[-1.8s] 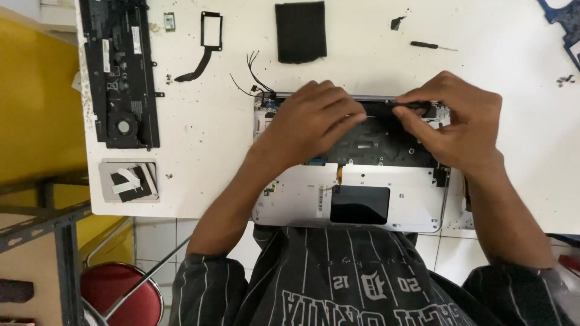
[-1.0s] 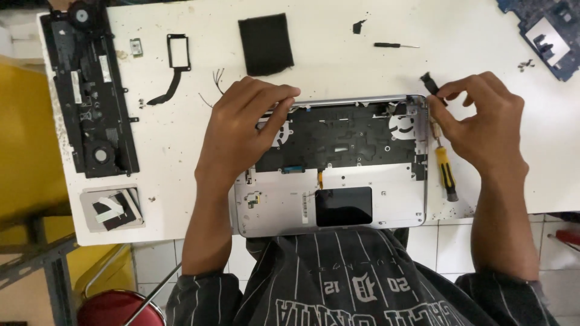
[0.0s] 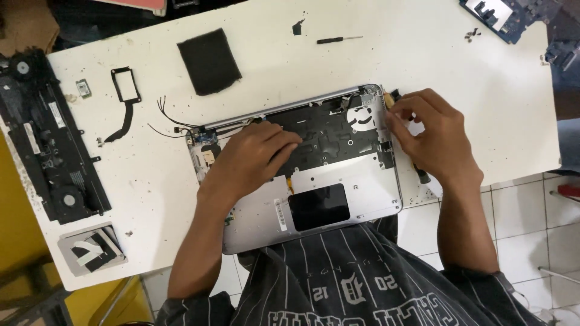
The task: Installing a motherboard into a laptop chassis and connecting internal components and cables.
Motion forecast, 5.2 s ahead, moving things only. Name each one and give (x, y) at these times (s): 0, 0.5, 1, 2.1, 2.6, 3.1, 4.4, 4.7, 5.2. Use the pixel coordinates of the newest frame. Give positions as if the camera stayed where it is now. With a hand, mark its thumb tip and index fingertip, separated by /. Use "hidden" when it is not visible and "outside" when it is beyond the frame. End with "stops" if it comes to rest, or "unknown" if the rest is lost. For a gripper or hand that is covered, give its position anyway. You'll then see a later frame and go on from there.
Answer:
blue laptop motherboard: (509, 13) (509, 13) (509, 13) (513, 11) (516, 9) (503, 32) (497, 52) (478, 78) (423, 130)
short black tape strip: (397, 96) (405, 104) (405, 104) (405, 104) (405, 104) (405, 104) (405, 104) hidden hidden
small blue circuit board: hidden hidden hidden hidden hidden hidden (397, 97) (412, 77) (434, 48)
left hand: (292, 147)/(297, 141) (292, 144)/(295, 140) (279, 163)/(282, 158) (446, 27)/(454, 19) outside (448, 52)/(466, 19) (391, 104)/(392, 91) (397, 76)/(403, 48) (433, 55)/(434, 41)
right hand: (390, 115)/(391, 112) (319, 156)/(324, 129) (338, 147)/(339, 136) outside outside outside outside outside (557, 120)/(525, 123)

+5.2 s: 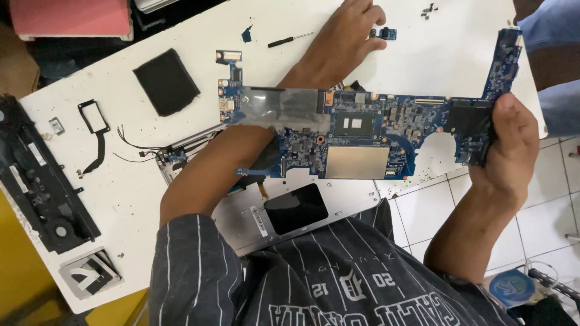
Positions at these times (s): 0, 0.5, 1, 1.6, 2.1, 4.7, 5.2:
blue laptop motherboard: (372, 125) (311, 122) (223, 160) (198, 152) (188, 155) (301, 123) (258, 147)
yellow-handled screwdriver: (378, 133) (378, 133) (378, 133) (432, 74) (446, 52) (380, 91) (380, 91)
left hand: (385, 41)/(382, 28) (136, 72)/(263, 65) (108, 173)/(124, 152) (56, 180)/(74, 170) (47, 188)/(53, 161) (201, 208)/(201, 203) (210, 220)/(210, 210)
right hand: (505, 97)/(478, 102) (449, 76)/(445, 106) (385, 126)/(390, 120) (435, 96)/(443, 91) (452, 74)/(453, 67) (355, 89)/(360, 74) (308, 105)/(314, 95)

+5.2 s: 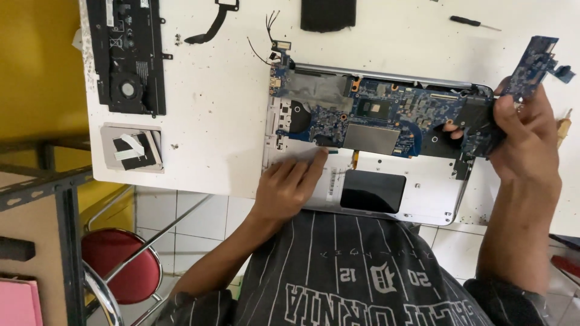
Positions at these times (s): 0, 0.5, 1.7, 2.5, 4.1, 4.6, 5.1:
blue laptop motherboard: (391, 113) (392, 119) (418, 134) (410, 140) (393, 113) (227, 141) (364, 112)
left hand: (313, 160)/(324, 151) (315, 153)/(323, 148) (292, 144)/(285, 141) (274, 136)/(269, 122) (403, 211)/(359, 128) (377, 160)/(354, 175) (411, 152)/(379, 189)
right hand: (500, 100)/(499, 94) (498, 104)/(495, 93) (553, 117)/(545, 111) (542, 167)/(556, 152) (299, 28)/(277, 56) (284, 295)/(190, 96) (439, 177)/(473, 118)

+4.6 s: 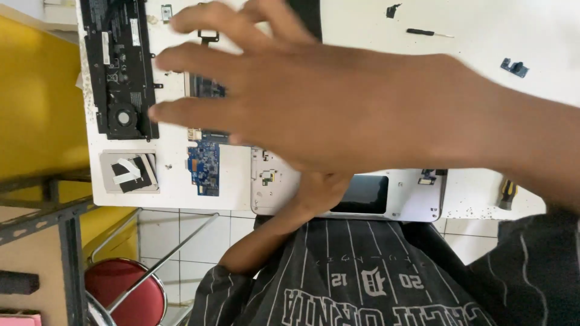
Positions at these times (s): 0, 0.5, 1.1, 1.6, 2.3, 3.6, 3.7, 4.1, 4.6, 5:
blue laptop motherboard: (207, 154) (327, 117) (351, 110) (350, 117) (344, 126) (338, 128) stops
left hand: (347, 160)/(326, 176) (370, 148)/(350, 186) (372, 158)/(380, 147) (297, 163)/(311, 153) (305, 166)/(311, 158) (307, 173)/(312, 157) (300, 165)/(306, 154) (265, 183)/(244, 146) (242, 176)/(243, 160) (240, 164)/(247, 166)
right hand: (248, 277)/(155, 110) (400, 170)/(417, 113) (414, 142)/(435, 105) (407, 145)/(417, 119) (404, 155)/(408, 128) (395, 159)/(400, 128) (393, 158)/(399, 128) (392, 161)/(396, 130) (392, 159)/(397, 129) (387, 155)/(398, 131)

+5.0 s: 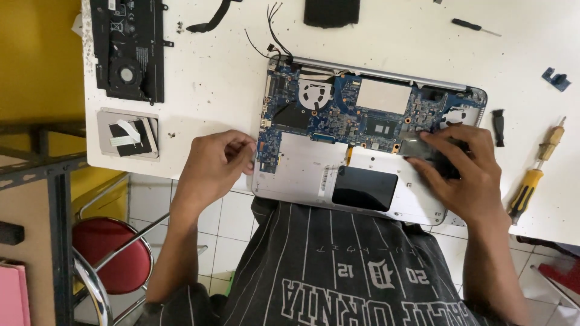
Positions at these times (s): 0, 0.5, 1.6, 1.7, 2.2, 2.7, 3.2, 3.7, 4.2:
blue laptop motherboard: (361, 120) (362, 121) (386, 125) (387, 123) (390, 128) (412, 131) (417, 136) (416, 136) (402, 124)
black display cable with connector: hidden hidden hidden hidden hidden hidden (465, 94) (460, 76) (478, 75)
left hand: (252, 147)/(259, 150) (276, 172)/(261, 127) (365, 156)/(385, 102) (367, 159)/(388, 106) (422, 93)/(432, 83) (431, 104)/(428, 105) (436, 119)/(436, 100) (435, 118)/(434, 101) (415, 86)/(429, 80)
right hand: (410, 158)/(427, 135) (412, 160)/(432, 136) (460, 164)/(482, 145) (484, 156)/(488, 142) (505, 108)/(478, 93) (484, 105)/(481, 95) (474, 103)/(479, 93) (477, 87)/(482, 81) (478, 95)/(488, 83)

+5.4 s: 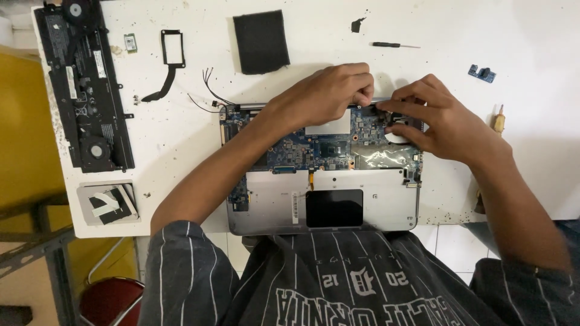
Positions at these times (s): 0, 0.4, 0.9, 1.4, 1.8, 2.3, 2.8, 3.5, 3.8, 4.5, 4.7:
black display cable with connector: (384, 115) (384, 115) (387, 112) (386, 106) (378, 99) (377, 103) (381, 100) (379, 102) (377, 102) (365, 108) hidden
left hand: (357, 100)/(363, 105) (367, 97)/(364, 105) (339, 160)/(339, 107) (345, 153)/(333, 106) (358, 173)/(340, 103) (355, 166)/(338, 106) (358, 168)/(337, 104) (355, 170)/(336, 122) (291, 129)/(286, 113) (311, 145)/(281, 102) (295, 127)/(281, 101)
right hand: (391, 133)/(380, 105) (394, 114)/(381, 103) (393, 118)/(390, 102) (396, 110)/(394, 97) (360, 112)/(355, 90) (360, 104)/(361, 102) (360, 101)/(362, 98) (355, 100)/(361, 97) (354, 99)/(359, 95) (340, 111)/(343, 93) (334, 159)/(331, 108)

